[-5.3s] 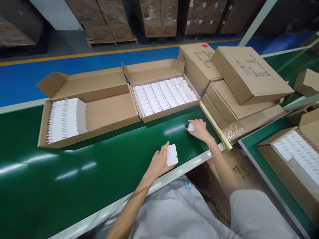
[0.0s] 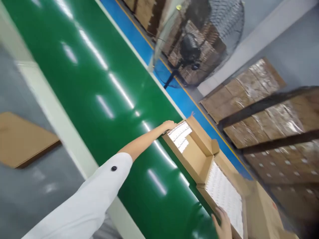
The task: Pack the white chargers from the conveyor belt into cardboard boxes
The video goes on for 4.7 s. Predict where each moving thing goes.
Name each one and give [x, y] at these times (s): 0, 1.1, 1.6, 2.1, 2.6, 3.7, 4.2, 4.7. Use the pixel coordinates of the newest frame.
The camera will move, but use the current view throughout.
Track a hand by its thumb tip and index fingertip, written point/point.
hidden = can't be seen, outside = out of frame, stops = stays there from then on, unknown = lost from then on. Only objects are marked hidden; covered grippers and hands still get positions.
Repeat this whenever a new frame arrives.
cardboard box full of chargers: [225, 196] [226, 200] [228, 220] [218, 213] [210, 209] hidden hidden outside
partly filled cardboard box: [190, 149] hidden [168, 128] stops
right hand: [214, 212]/[216, 207] [212, 214]/[208, 218] outside outside/[243, 236] outside/[229, 233] unknown

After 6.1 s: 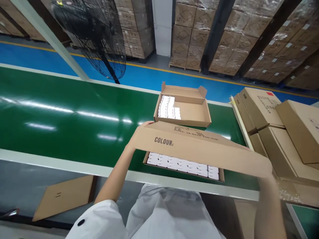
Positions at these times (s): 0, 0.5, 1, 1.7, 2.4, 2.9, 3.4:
cardboard box full of chargers: [187, 153] [192, 155] [193, 161] [199, 160] [168, 158] [175, 158] [182, 157]
left hand: [154, 136]/[155, 126] [160, 144]/[160, 144] [160, 138]/[163, 142] [168, 152]/[169, 150] [129, 186]/[128, 169] [139, 186]/[140, 176] [147, 184]/[148, 175]

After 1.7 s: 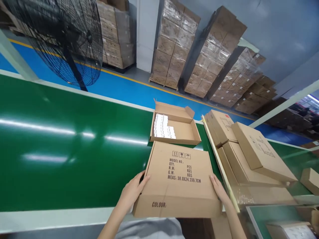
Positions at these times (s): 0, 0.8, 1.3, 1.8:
cardboard box full of chargers: [178, 179] [145, 182] [153, 180] [161, 178]
left hand: [147, 175]/[146, 172] [84, 235]/[86, 207] [100, 231]/[104, 214] [114, 225]/[117, 210]
right hand: [210, 176]/[206, 171] [195, 195]/[193, 179] [194, 197]/[191, 186] [199, 195]/[196, 184]

